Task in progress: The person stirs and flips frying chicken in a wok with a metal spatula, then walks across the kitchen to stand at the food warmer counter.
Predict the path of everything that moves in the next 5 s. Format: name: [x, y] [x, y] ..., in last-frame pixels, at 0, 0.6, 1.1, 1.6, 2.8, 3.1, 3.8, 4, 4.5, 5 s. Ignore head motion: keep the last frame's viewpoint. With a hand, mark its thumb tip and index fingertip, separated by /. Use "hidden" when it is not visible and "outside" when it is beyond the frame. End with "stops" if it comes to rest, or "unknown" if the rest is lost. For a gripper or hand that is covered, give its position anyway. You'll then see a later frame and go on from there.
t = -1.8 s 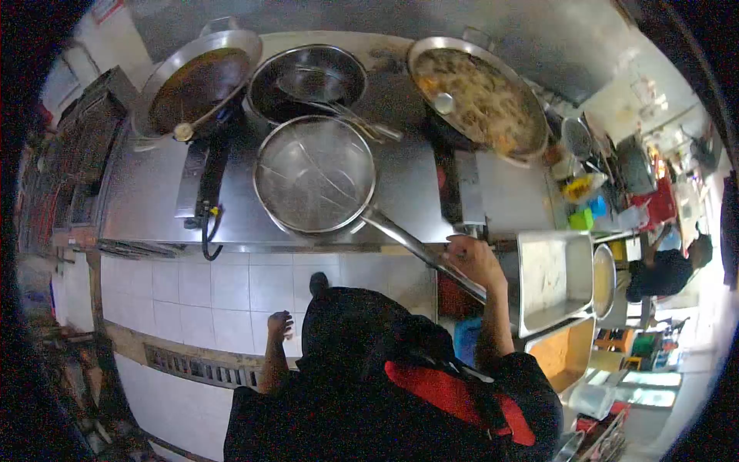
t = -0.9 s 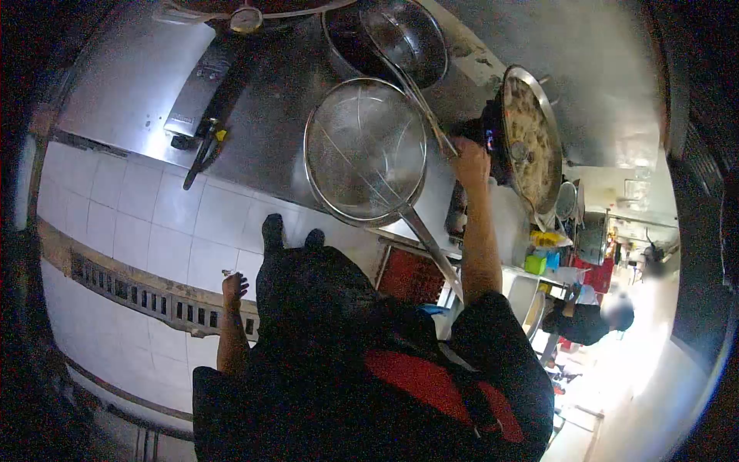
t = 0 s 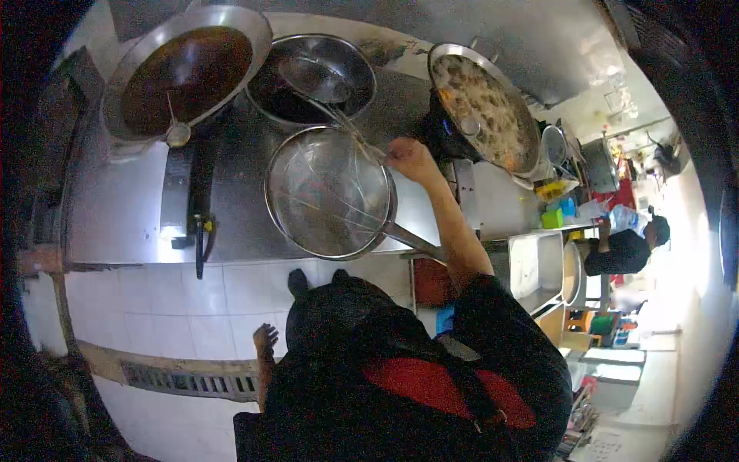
long metal spatula: [341, 118] [331, 116] [343, 117] [358, 131] [529, 86] [576, 136] [577, 151] [566, 158] [522, 150] [522, 141]
batch of battered chicken pieces: [484, 113] [484, 113] [484, 113] [484, 113] [484, 113] [484, 113] [484, 113] [480, 115] [451, 106] [445, 97]
left hand: [264, 324]/[268, 324] [261, 314]/[263, 313] [256, 313]/[262, 314] [258, 314]/[264, 315] [270, 307]/[274, 310] [288, 306]/[290, 308] [345, 303]/[343, 301] [344, 294]/[343, 294] stops
right hand: [387, 160]/[391, 151] [377, 145]/[387, 134] [400, 165]/[396, 175] [380, 216]/[374, 214] [562, 154]/[567, 147] [607, 158]/[613, 159] [614, 162]/[618, 163] [602, 169]/[606, 171] [555, 174]/[553, 173] [558, 167]/[559, 169]

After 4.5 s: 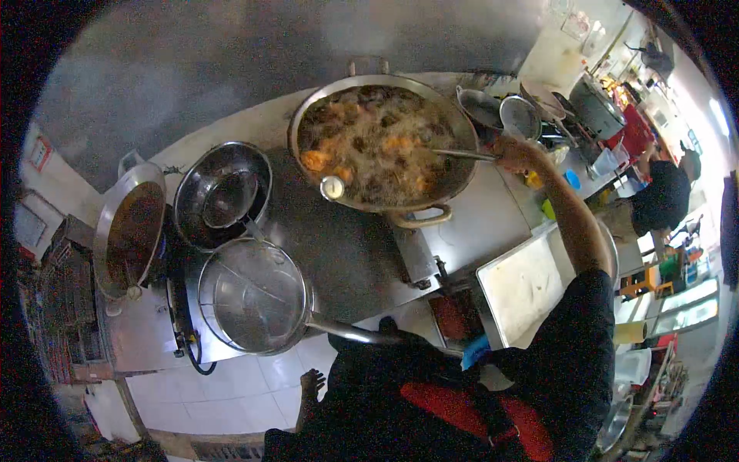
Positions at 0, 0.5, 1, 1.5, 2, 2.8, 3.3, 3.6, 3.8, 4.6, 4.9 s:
long metal spatula: [462, 154] [458, 142] [480, 143] [521, 134] [503, 147] [451, 145] [470, 142] [481, 143] [481, 123] [484, 152] [439, 178]
right hand: [501, 168]/[500, 167] [506, 155]/[510, 157] [530, 159]/[532, 157] [572, 143]/[571, 133] [548, 150]/[554, 150] [488, 159]/[488, 157] [527, 172]/[521, 162] [539, 160]/[537, 153] [548, 143]/[544, 133] [552, 114]/[564, 115] [512, 168]/[525, 172]

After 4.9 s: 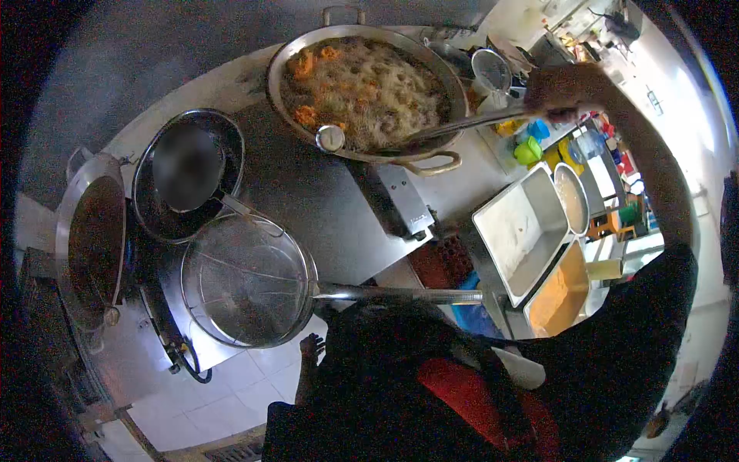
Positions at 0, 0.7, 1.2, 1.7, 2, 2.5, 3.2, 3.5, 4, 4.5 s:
long metal spatula: [464, 124] [419, 120] [433, 119] [455, 122] [460, 109] [437, 105] [506, 76] [477, 93] [439, 96] [458, 103]
batch of battered chicken pieces: [352, 92] [341, 82] [346, 76] [359, 82] [357, 81] [338, 86] [358, 87] [345, 86] [343, 82] [351, 83]
left hand: [312, 333]/[317, 335] [313, 342]/[317, 342] [317, 339]/[319, 339] [317, 338]/[315, 336] [318, 336]/[318, 334] [317, 335]/[320, 336] [313, 333]/[315, 332] [313, 343]/[320, 344] [322, 342]/[330, 342] [330, 342]/[330, 342]
right hand: [540, 118]/[550, 122] [444, 132]/[452, 138] [483, 146]/[488, 144] [517, 154]/[521, 151] [525, 133]/[525, 128] [514, 129]/[511, 120] [560, 86]/[560, 81] [522, 95]/[523, 87] [479, 104]/[480, 105] [510, 123]/[508, 122]

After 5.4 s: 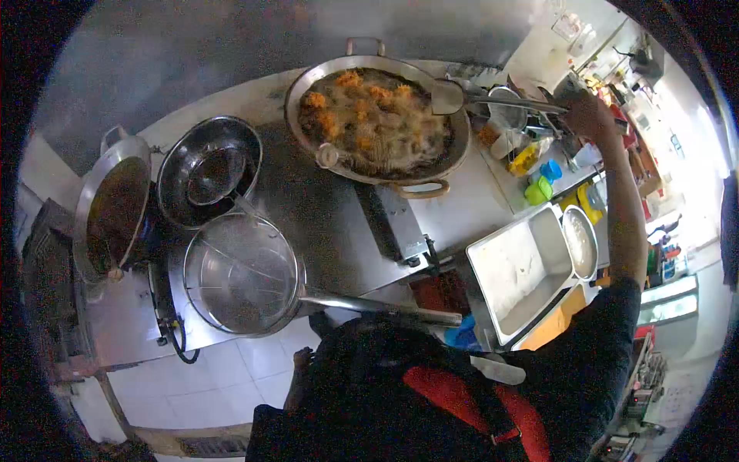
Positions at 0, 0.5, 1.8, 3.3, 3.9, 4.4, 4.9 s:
long metal spatula: [503, 102] [464, 100] [470, 120] [461, 108] [451, 153] [408, 153] [412, 149]
batch of battered chicken pieces: [364, 113] [356, 111] [372, 112] [334, 117] [327, 119] [334, 109] [333, 100]
left hand: [311, 350]/[313, 350] [312, 367]/[317, 368] [321, 360]/[327, 360] [308, 345]/[312, 349] [297, 343]/[303, 346] [297, 348]/[302, 349] [304, 351]/[309, 351]
right hand: [565, 113]/[562, 104] [504, 102]/[502, 96] [513, 132]/[513, 128] [543, 77]/[558, 84] [503, 154]/[513, 153] [429, 171]/[439, 173] [441, 170]/[448, 171]

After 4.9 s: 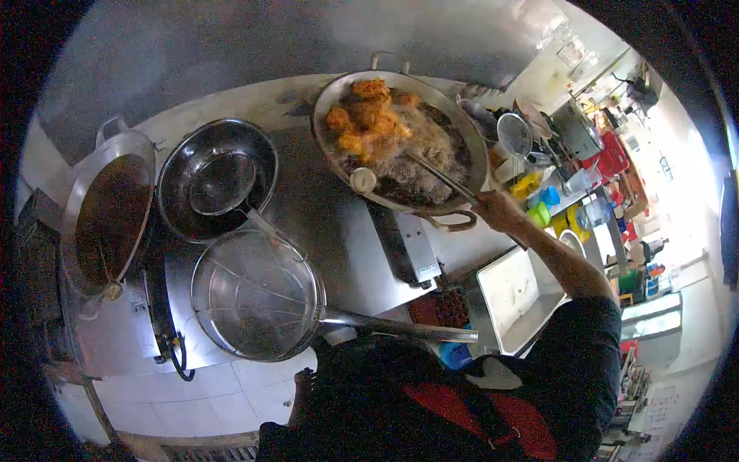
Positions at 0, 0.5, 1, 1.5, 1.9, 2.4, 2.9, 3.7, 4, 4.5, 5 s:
long metal spatula: [448, 181] [482, 201] [498, 222] [515, 215] [448, 202] [496, 204] [511, 160] [493, 165] [514, 182] [511, 180] [493, 157]
batch of battered chicken pieces: [372, 121] [396, 134] [405, 141] [401, 145] [414, 145] [401, 147] [411, 146] [415, 148] [406, 148] [402, 149] [393, 150]
right hand: [476, 206]/[480, 206] [512, 234]/[512, 224] [543, 258]/[538, 260] [557, 262]/[551, 259] [491, 248]/[491, 257] [529, 250]/[525, 259] [548, 207]/[547, 191] [545, 194]/[550, 189] [572, 214]/[569, 205] [573, 217]/[574, 205] [548, 182]/[550, 175]

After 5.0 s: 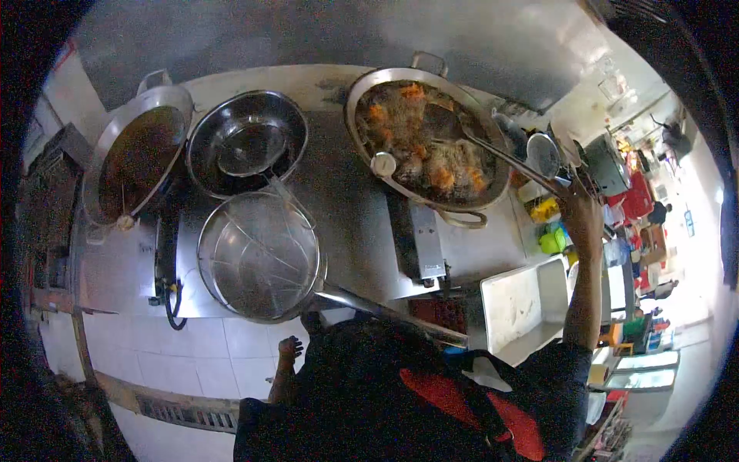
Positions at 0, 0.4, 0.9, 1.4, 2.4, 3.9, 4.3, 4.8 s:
long metal spatula: [510, 161] [530, 197] [538, 186] [483, 113] [483, 117] [465, 108] [443, 113] [446, 108]
batch of battered chicken pieces: [416, 139] [426, 139] [432, 139] [431, 138] [434, 144] [428, 144] stops
right hand: [562, 192]/[565, 187] [586, 246]/[587, 235] [589, 236]/[585, 219] [520, 152]/[519, 146] [527, 154]/[525, 148] [511, 141]/[508, 129] [502, 152]/[492, 133] [495, 149]/[498, 142]

